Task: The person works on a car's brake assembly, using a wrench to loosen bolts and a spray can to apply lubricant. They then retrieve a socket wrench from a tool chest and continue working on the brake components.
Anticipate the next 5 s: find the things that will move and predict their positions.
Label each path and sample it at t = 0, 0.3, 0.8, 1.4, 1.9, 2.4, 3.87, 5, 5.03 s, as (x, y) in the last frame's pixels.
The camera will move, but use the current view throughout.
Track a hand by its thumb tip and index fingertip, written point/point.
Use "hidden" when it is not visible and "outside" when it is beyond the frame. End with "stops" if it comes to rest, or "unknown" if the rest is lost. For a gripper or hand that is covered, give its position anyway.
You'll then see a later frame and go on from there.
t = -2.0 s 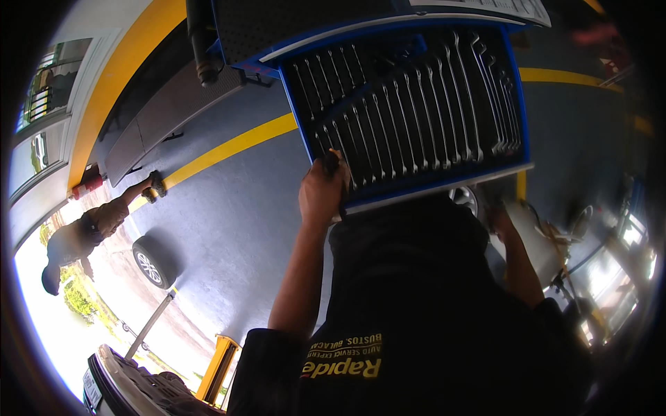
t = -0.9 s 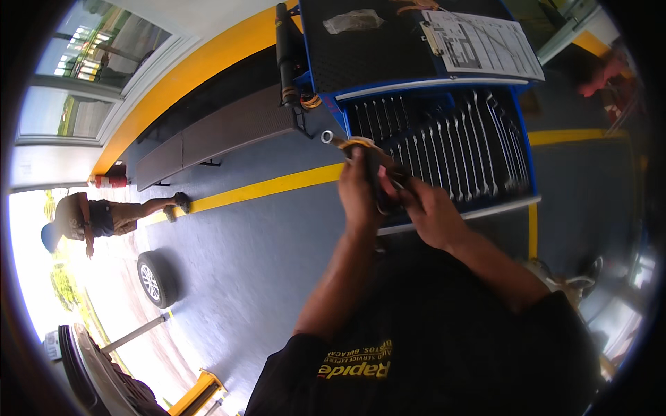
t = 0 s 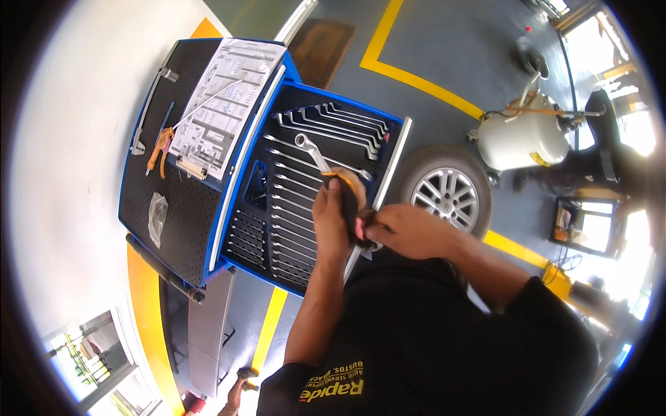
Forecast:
silver offset box wrench: (335, 189) (390, 192) (345, 185) (346, 107) (349, 113) (346, 114) hidden hidden hidden
dirty orange, pink and black rag: (351, 203) (379, 235) (303, 159) (322, 170) (291, 153) (287, 155) (503, 335) (588, 297) (592, 296)
left hand: (327, 179)/(346, 183) (386, 216)/(380, 213) (293, 135)/(297, 140) (319, 149)/(312, 134) (326, 125)/(326, 106) (321, 129)/(323, 109) (504, 338)/(494, 340) (589, 296)/(584, 292) (593, 295)/(588, 291)
right hand: (375, 232)/(377, 227) (394, 177)/(399, 174) (387, 193)/(387, 194) (377, 120)/(375, 116) (376, 123)/(374, 122) (366, 126)/(370, 120) (505, 341)/(505, 334) (589, 298)/(586, 292) (592, 298)/(588, 293)

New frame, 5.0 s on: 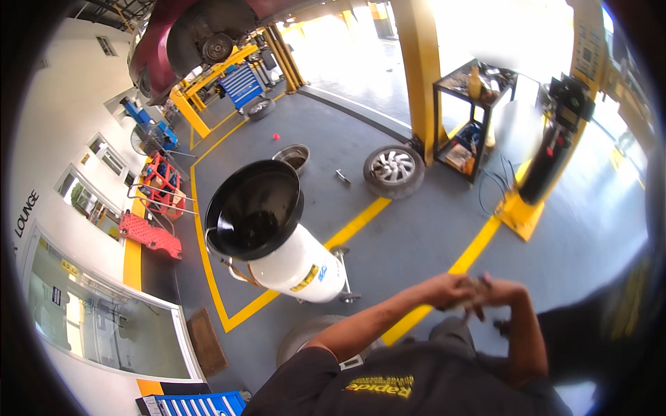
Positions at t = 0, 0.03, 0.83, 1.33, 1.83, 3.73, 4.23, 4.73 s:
dirty orange, pink and black rag: (476, 292) (481, 278) (397, 101) (428, 72) (465, 51) hidden hidden hidden
left hand: (473, 294)/(468, 290) (476, 284)/(471, 281) (402, 98)/(410, 100) (432, 72)/(435, 79) (418, 74)/(419, 79) (177, 115)/(174, 111) (160, 135)/(160, 127) unknown
right hand: (468, 305)/(459, 302) (474, 297)/(465, 295) (423, 87)/(413, 77) (428, 68)/(430, 73) (462, 62)/(462, 60) (233, 137)/(234, 139) (237, 151)/(238, 153) (198, 155)/(200, 156)

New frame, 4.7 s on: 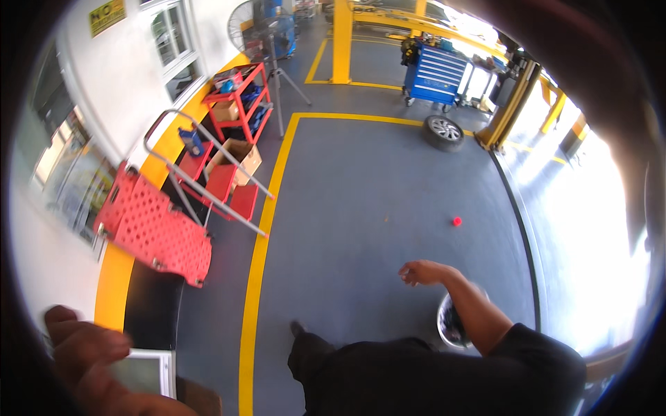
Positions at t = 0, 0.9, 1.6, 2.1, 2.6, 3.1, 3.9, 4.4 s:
right hand: (406, 280)/(402, 277) (397, 196)/(396, 200) (407, 122)/(405, 127) (439, 108)/(437, 110) (450, 90)/(450, 93) (465, 96)/(464, 98) (481, 87)/(480, 88) (481, 89)/(480, 92)

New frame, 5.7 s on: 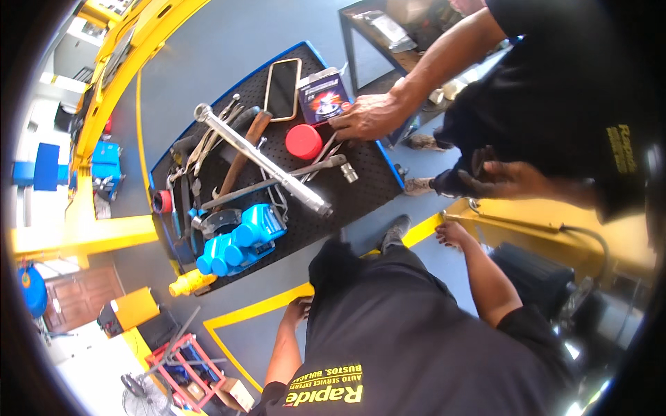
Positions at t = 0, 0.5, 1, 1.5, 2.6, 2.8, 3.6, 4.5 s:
left hand: (305, 306)/(311, 300) (265, 295)/(270, 289) (272, 288)/(277, 281) (288, 284)/(295, 279) (290, 317)/(293, 311) (272, 331)/(275, 326) (194, 295)/(199, 292) (163, 152)/(168, 152)
right hand: (436, 231)/(432, 231) (402, 259)/(402, 259) (410, 260)/(410, 261) (427, 232)/(425, 232) (422, 233)/(420, 234) (390, 245)/(389, 245) (312, 306)/(313, 303) (148, 232)/(164, 235)

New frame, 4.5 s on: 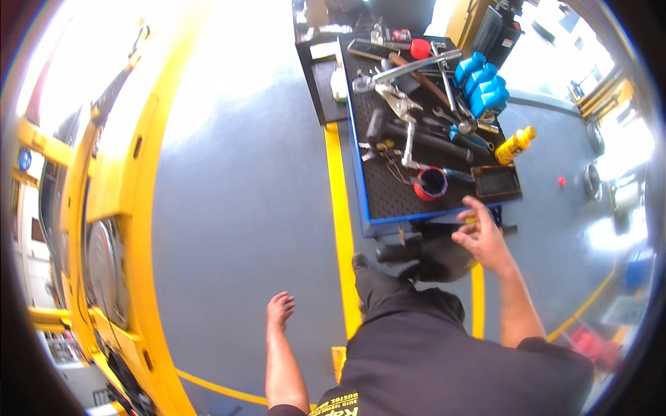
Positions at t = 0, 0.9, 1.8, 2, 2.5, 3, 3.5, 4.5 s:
small red cup with dark inside: (430, 184) (416, 124) (322, 30) (327, 28) (358, 32) (343, 31) stops
left hand: (285, 298)/(286, 294) (240, 192)/(242, 195) (231, 109)/(233, 113) (242, 89)/(244, 94) (263, 56)/(265, 60) (265, 61)/(267, 66) (272, 57)/(273, 61) (275, 60)/(277, 63)
right hand: (456, 242)/(464, 210) (408, 135)/(461, 128) (316, 39)/(335, 26) (325, 38)/(339, 22) (353, 40)/(370, 32) (338, 38)/(358, 29) (335, 41)/(349, 33) (360, 38)/(368, 34)

